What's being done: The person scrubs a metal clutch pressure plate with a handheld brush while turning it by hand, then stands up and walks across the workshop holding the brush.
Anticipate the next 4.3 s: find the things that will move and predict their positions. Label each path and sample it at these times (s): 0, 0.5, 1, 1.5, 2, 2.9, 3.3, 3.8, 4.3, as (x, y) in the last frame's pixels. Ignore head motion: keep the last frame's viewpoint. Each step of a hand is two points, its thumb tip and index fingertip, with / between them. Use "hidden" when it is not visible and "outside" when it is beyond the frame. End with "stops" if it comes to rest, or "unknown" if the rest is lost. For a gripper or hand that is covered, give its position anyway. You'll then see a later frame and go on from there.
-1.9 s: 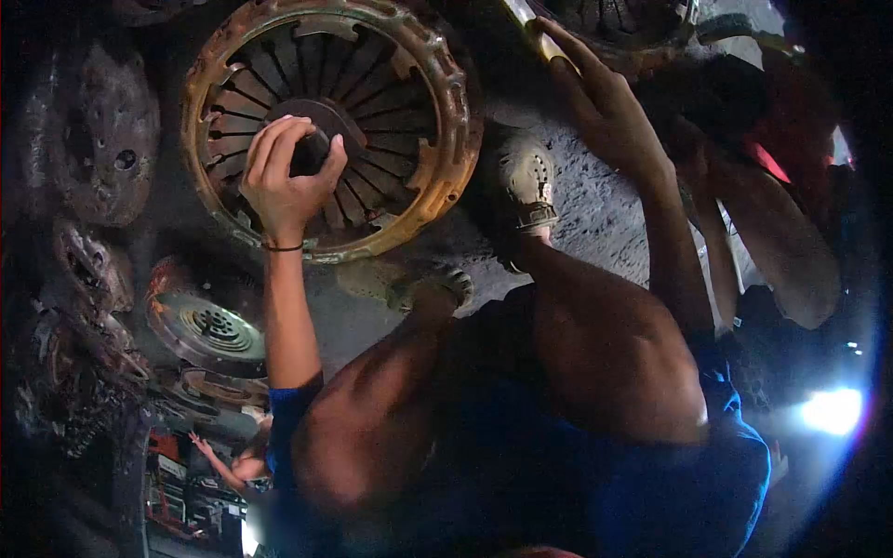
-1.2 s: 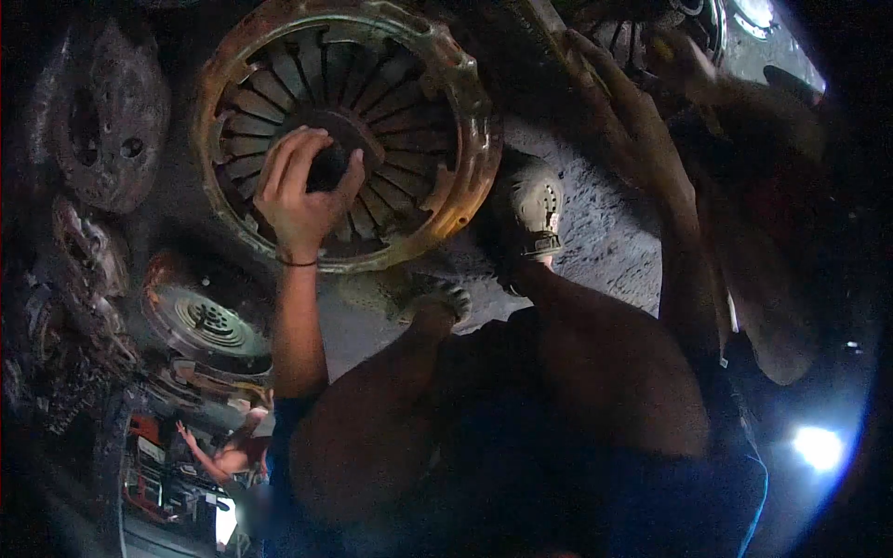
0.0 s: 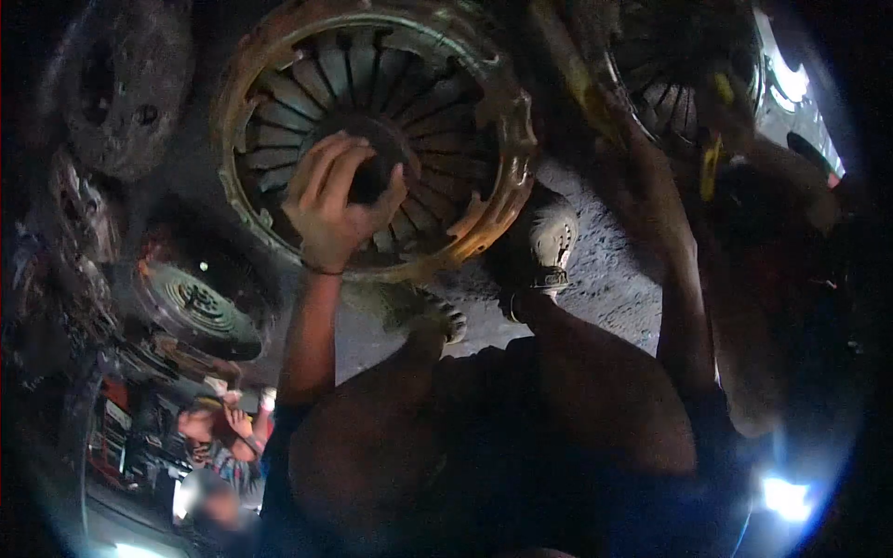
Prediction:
yellow-handled wire brush: (586, 86) (540, 74) (527, 178) (486, 169) (450, 203) (410, 236) (401, 237) (428, 228) (408, 229)
rusty clutch pressure plate with centre hub: (371, 139) (350, 204) (351, 198) (352, 202) (345, 207) (349, 202) stops
left hand: (392, 163)/(367, 151) (356, 210)/(355, 160) (385, 181)/(354, 131) (398, 190)/(360, 129) (388, 190)/(347, 133) (379, 170)/(350, 130) (386, 174)/(358, 137) (384, 175)/(356, 137) (394, 181)/(363, 127)
right hand: (595, 148)/(601, 96) (563, 107)/(589, 86) (549, 184)/(577, 148) (481, 181)/(510, 146) (476, 191)/(489, 168) (438, 231)/(432, 209) (433, 228)/(426, 217) (453, 226)/(455, 207) (447, 238)/(444, 220)

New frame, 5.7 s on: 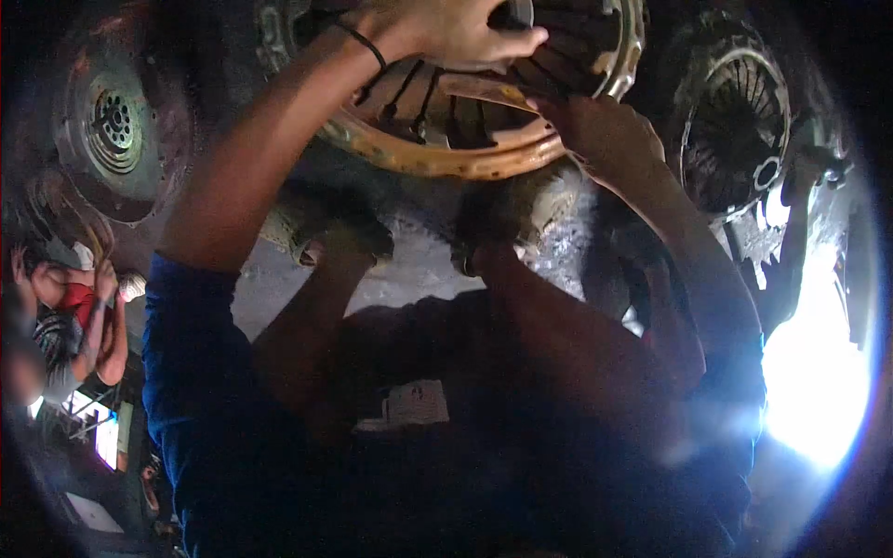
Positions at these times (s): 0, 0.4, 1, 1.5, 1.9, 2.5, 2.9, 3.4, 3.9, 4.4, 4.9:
yellow-handled wire brush: (511, 95) (530, 94) (530, 75) (579, 79) (622, 42) (564, 54) (575, 70) (616, 47) (575, 74) (615, 55) (580, 65)
left hand: (537, 24)/outside (550, 15)/outside (545, 23)/outside (545, 18)/outside (550, 7)/outside outside outside outside stops
right hand: (545, 114)/(571, 117) (562, 101)/(581, 90) (568, 90)/(598, 81) (610, 76)/(642, 70) (624, 55)/(653, 51) (602, 52)/(641, 52) (609, 71)/(637, 67) (633, 61)/(663, 63) (635, 70)/(663, 67) (620, 58)/(664, 59) (596, 56)/(628, 44)

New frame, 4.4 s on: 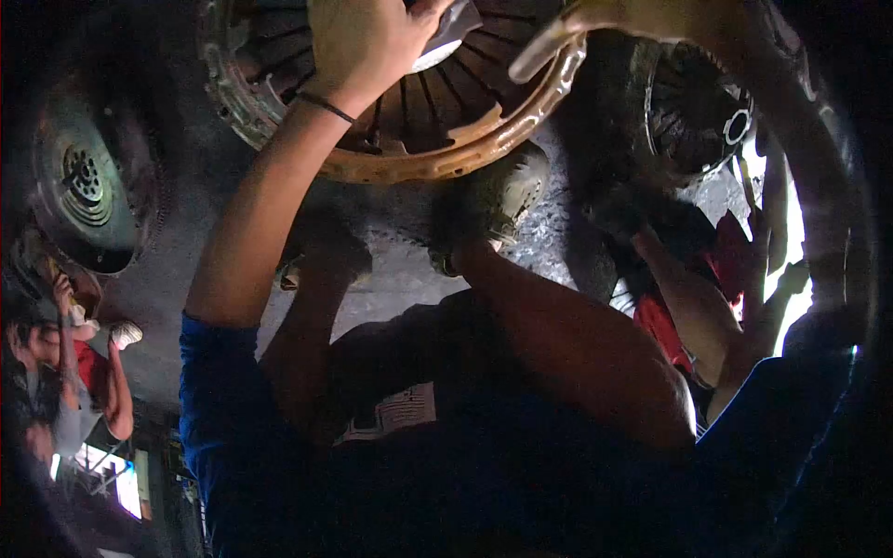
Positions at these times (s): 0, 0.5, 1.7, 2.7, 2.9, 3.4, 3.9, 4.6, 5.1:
yellow-handled wire brush: (558, 31) (524, 48) (504, 127) (567, 106) (537, 114) (507, 137) (498, 147) (633, 119) (600, 118)
right hand: (563, 33)/(611, 26) (539, 35)/(572, 18) (523, 111)/(554, 89) (588, 109)/(598, 94) (550, 112)/(562, 105) (550, 133)/(562, 122) (549, 145)/(561, 120) (645, 151)/(636, 124) (630, 136)/(623, 117)

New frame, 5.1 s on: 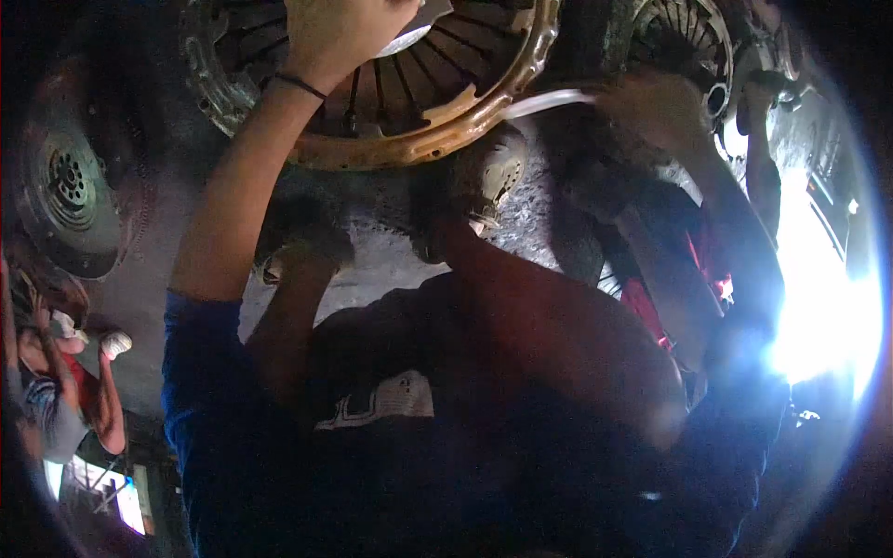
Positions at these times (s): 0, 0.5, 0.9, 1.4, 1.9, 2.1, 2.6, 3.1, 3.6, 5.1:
yellow-handled wire brush: (575, 95) (499, 118) (539, 77) (476, 64) (417, 66) (445, 98) (354, 117) (272, 161) outside outside
left hand: outside outside outside (108, 71)/(99, 60) (132, 69)/(137, 52) (91, 86)/(95, 73) (133, 31)/(148, 15) (168, 111)/(171, 94) (213, 169)/(212, 159) (211, 183)/(212, 171)
right hand: (606, 110)/(598, 93) (523, 122)/(545, 95) (572, 94)/(585, 89) (518, 76)/(528, 66) (469, 69)/(472, 51) (467, 119)/(505, 110) (387, 208)/(403, 151) (326, 217)/(314, 158) (329, 36)/(428, 11) outside

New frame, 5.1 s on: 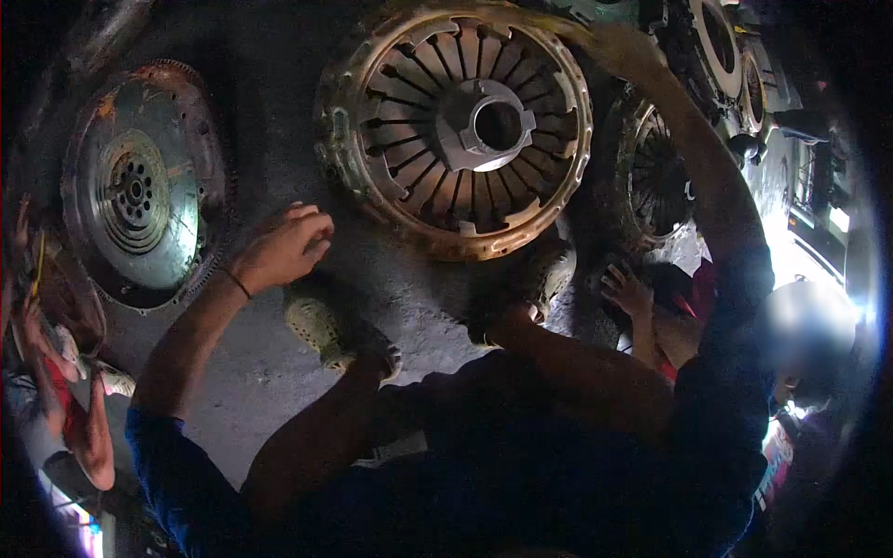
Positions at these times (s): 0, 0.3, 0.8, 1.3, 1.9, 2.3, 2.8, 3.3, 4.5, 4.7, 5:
yellow-handled wire brush: (558, 27) (590, 40) (565, 17) (612, 34) (532, 54) (549, 59) (534, 57) (537, 59) (588, 190) (507, 164) (597, 174)
left hand: (324, 246)/(325, 235) (308, 243)/(308, 235) (304, 234)/(303, 224) (295, 225)/(298, 216) (306, 224)/(312, 214) (295, 224)/(299, 214) (315, 244)/(321, 233) (326, 248)/(306, 255) (365, 185)/(365, 164) (525, 119)/(540, 91) (523, 110)/(525, 93)
right hand: (573, 36)/(590, 37) (605, 51)/(621, 53) (604, 32)/(580, 8) (630, 61)/(630, 40) (546, 65)/(562, 59) (562, 72)/(583, 69) (550, 71)/(567, 53) (558, 74)/(579, 70) (604, 198)/(622, 197) (523, 172)/(553, 162) (609, 177)/(628, 173)

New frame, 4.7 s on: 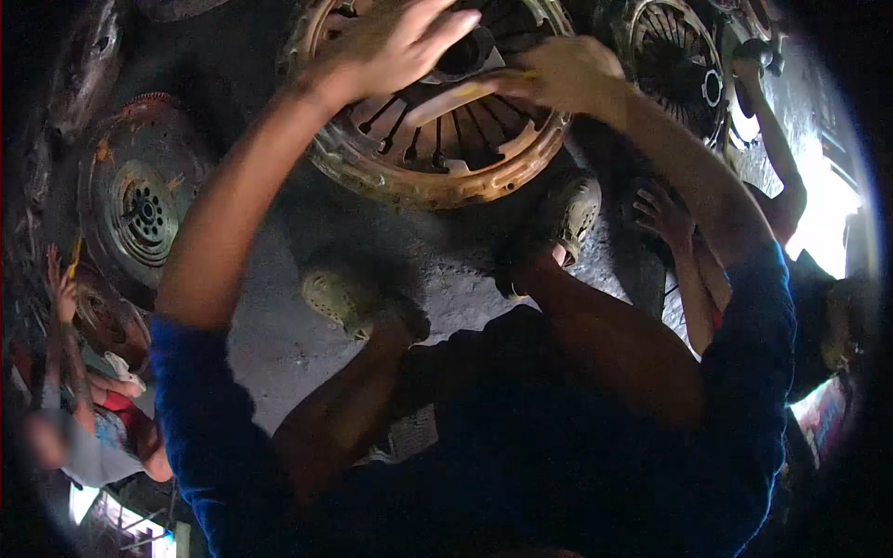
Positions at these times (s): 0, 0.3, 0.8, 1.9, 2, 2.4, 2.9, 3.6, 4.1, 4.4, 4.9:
yellow-handled wire brush: (477, 89) (594, 86) (560, 77) (595, 99) (595, 101) (606, 105) (617, 125) (604, 98) (571, 99) (535, 81) (543, 108)
rusty clutch pressure plate with centre hub: (430, 70) (426, 74) (434, 74) (441, 69) (444, 69) (442, 68) (450, 68) (444, 69) (441, 73) stops
left hand: (459, 29)/outside (470, 28)/(475, 13) (476, 40)/(480, 16) (495, 74)/(507, 15) (495, 76)/(510, 17) (502, 59)/outside (507, 65)/(511, 17) (498, 33)/(484, 7) (490, 27)/(481, 10) (481, 27)/(473, 9) (477, 32)/(475, 15)
right hand: (493, 92)/(532, 77) (605, 85)/(630, 80) (591, 82)/(609, 85) (624, 130)/(618, 137) (624, 135)/(620, 143) (630, 138)/(627, 150) (636, 159)/(632, 163) (625, 143)/(616, 115) (602, 146)/(585, 122) (564, 129)/(546, 102) (573, 153)/(555, 126)

